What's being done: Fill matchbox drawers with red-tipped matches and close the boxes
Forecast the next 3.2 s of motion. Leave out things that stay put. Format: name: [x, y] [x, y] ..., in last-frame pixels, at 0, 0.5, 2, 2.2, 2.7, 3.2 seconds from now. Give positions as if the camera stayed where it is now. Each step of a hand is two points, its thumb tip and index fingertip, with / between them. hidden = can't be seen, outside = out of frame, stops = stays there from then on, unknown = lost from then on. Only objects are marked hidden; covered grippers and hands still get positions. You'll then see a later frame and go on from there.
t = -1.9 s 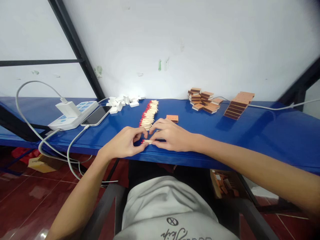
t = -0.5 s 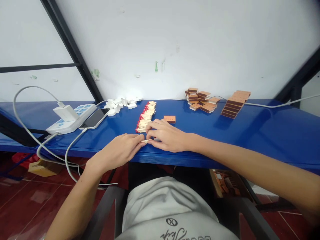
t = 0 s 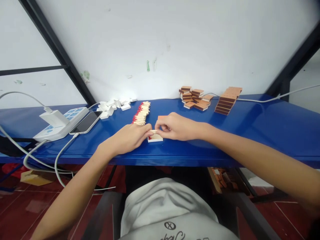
left hand: [153, 134]/[146, 139] [153, 136]/[149, 138] [149, 138]/[148, 137] [151, 138]/[149, 135] [148, 138]/[147, 136] [134, 134]/[134, 134]
right hand: [156, 135]/[160, 135] [158, 138]/[160, 140] [158, 133]/[159, 135] [157, 135]/[155, 131] [156, 132]/[154, 133] [157, 134]/[151, 132]

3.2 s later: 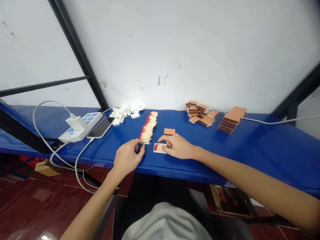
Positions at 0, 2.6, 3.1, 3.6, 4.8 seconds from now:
right hand: [162, 147]/[158, 144] [163, 155]/[161, 148] [162, 155]/[161, 149] [162, 155]/[160, 148] [161, 161]/[153, 146]

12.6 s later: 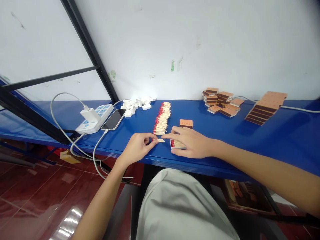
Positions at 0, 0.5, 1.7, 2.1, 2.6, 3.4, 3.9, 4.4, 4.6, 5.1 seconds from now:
white matchbox drawer: [178, 144] [176, 142] [169, 144] [168, 146] [166, 144] [167, 141] stops
orange matchbox sleeve: [186, 123] [186, 123] [186, 123] [186, 123] [186, 123] [186, 123] [183, 131] [180, 140] stops
small bunch of red-tipped matches: [159, 141] [158, 142] [168, 142] [169, 145] hidden hidden hidden hidden hidden hidden
left hand: [158, 140]/[157, 142] [158, 141]/[156, 143] [165, 143]/[166, 147] [163, 141]/[164, 140] [161, 146]/[162, 142] [161, 144]/[164, 138] [163, 145]/[166, 141] stops
right hand: [172, 150]/[163, 140] [176, 146]/[166, 139] [173, 151]/[163, 134] [171, 153]/[166, 141] [171, 149]/[164, 145] [171, 146]/[164, 145] [181, 129]/[174, 124] [180, 146]/[179, 142] [179, 146]/[178, 142] [177, 146]/[181, 139]

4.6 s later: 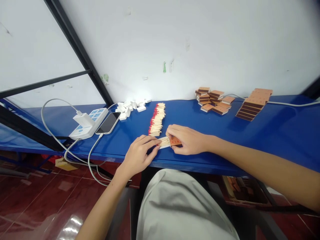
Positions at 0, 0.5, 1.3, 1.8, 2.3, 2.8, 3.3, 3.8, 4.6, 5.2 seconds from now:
orange matchbox sleeve: [175, 141] [175, 139] [175, 139] [174, 139] [173, 142] [172, 144] [171, 144] [167, 144] [185, 121] [247, 124]
right hand: [174, 146]/[173, 142] [173, 147]/[176, 139] [173, 147]/[175, 139] [172, 150]/[175, 140] [169, 151]/[170, 143] [169, 153]/[169, 145] [171, 151]/[169, 145] [166, 151]/[165, 145] [185, 128]/[180, 122] [247, 126]/[243, 126]

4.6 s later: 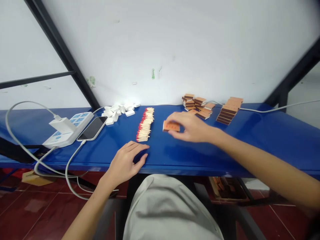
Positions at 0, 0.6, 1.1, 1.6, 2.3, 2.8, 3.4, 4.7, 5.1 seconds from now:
orange matchbox sleeve: [171, 126] [225, 128] [221, 122] stops
white matchbox drawer: hidden hidden hidden hidden hidden [149, 154] [150, 155] [158, 144] [158, 144]
left hand: [146, 155]/[150, 149] [146, 154]/[149, 150] [145, 151]/[146, 149] [137, 114]/[135, 111] [132, 113]/[134, 112] [144, 162]/[150, 150] [136, 139]/[139, 137] [139, 141]/[142, 135] [146, 150]/[139, 143]
right hand: [172, 132]/[167, 127] [225, 130]/[222, 130] [222, 125]/[217, 125] [192, 120]/[188, 113] [171, 135]/[164, 131] [150, 139]/[146, 137] [154, 161]/[141, 151] [158, 149]/[145, 134] [158, 149]/[145, 137]

